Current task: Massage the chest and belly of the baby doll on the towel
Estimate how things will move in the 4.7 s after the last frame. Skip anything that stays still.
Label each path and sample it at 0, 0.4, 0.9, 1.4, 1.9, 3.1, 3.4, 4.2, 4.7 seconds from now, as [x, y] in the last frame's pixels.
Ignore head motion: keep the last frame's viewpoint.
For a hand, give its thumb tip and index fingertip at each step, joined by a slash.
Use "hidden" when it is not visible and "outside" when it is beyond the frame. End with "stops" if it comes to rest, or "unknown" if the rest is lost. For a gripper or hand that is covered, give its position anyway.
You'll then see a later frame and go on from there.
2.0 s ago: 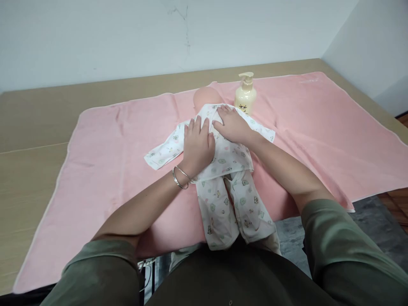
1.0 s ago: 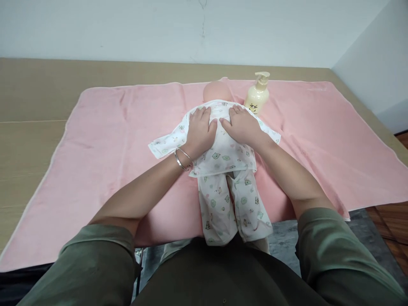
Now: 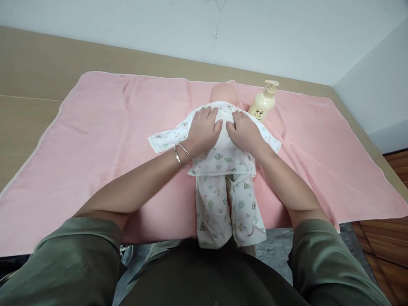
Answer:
left hand: [222, 121]/[219, 110] [222, 124]/[220, 110] [221, 123]/[221, 110] [217, 121]/[218, 111] [224, 125]/[219, 105] [249, 68]/[261, 77] [229, 78]/[249, 83] [183, 73]/[251, 114] [204, 114]/[273, 116]
right hand: [228, 122]/[230, 115] [227, 126]/[230, 114] [226, 125]/[229, 112] [223, 122]/[220, 107] [228, 122]/[225, 106] [269, 91]/[266, 81] [268, 88]/[265, 81] [190, 145]/[206, 84] [209, 158]/[243, 72]

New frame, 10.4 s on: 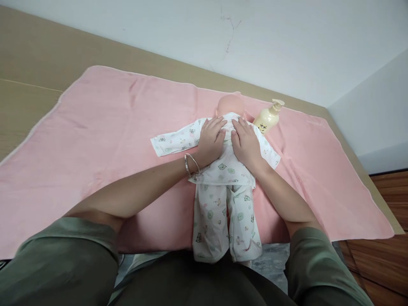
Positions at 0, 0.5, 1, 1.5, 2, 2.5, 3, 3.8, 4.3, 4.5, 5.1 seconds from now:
left hand: [222, 130]/[228, 123] [221, 131]/[226, 122] [222, 134]/[225, 124] [226, 137]/[226, 122] [226, 137]/[223, 124] [223, 134]/[221, 123] [224, 134]/[219, 122] [225, 132]/[222, 120] [225, 134]/[223, 121] [225, 137]/[226, 126] [227, 137]/[230, 125]
right hand: [233, 133]/[231, 122] [232, 135]/[232, 122] [234, 134]/[235, 121] [237, 133]/[234, 119] [232, 136]/[231, 123] [230, 140]/[230, 128] [231, 140]/[235, 132] [228, 138]/[229, 122] stops

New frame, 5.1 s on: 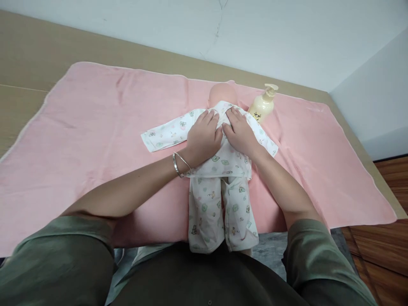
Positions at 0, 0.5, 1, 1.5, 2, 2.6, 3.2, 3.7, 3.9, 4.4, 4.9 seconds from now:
right hand: [225, 125]/[223, 112] [223, 127]/[225, 114] [224, 129]/[225, 119] [225, 124]/[228, 111] [225, 126]/[228, 111] [226, 121]/[226, 112] [226, 124]/[226, 114] [227, 120]/[226, 111] [226, 130]/[223, 123] [229, 121]/[222, 106] [227, 123]/[219, 107]

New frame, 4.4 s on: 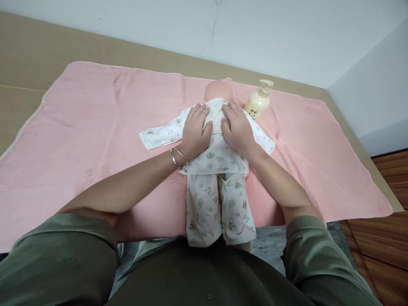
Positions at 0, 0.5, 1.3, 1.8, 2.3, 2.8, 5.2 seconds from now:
left hand: [210, 121]/[212, 109] [211, 120]/[213, 109] [211, 122]/[214, 110] [221, 128]/[219, 112] [249, 70]/[266, 85] [230, 80]/[242, 86] unknown
right hand: [224, 118]/[218, 104] [222, 120]/[214, 104] [217, 124]/[210, 112] [238, 121]/[227, 122] [259, 91]/[258, 75] [255, 89]/[255, 82] unknown

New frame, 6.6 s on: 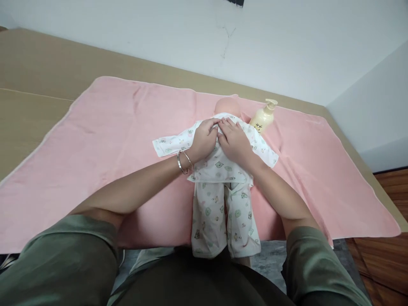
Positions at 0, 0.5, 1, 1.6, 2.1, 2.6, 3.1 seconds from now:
left hand: [216, 130]/[223, 123] [217, 134]/[222, 126] [222, 136]/[223, 125] [226, 139]/[226, 127] [225, 134]/[224, 125] stops
right hand: [221, 135]/[218, 123] [223, 138]/[217, 128] [227, 135]/[227, 123] [230, 135]/[232, 126] [229, 136]/[232, 134] [229, 136]/[228, 138] [232, 131]/[232, 130]

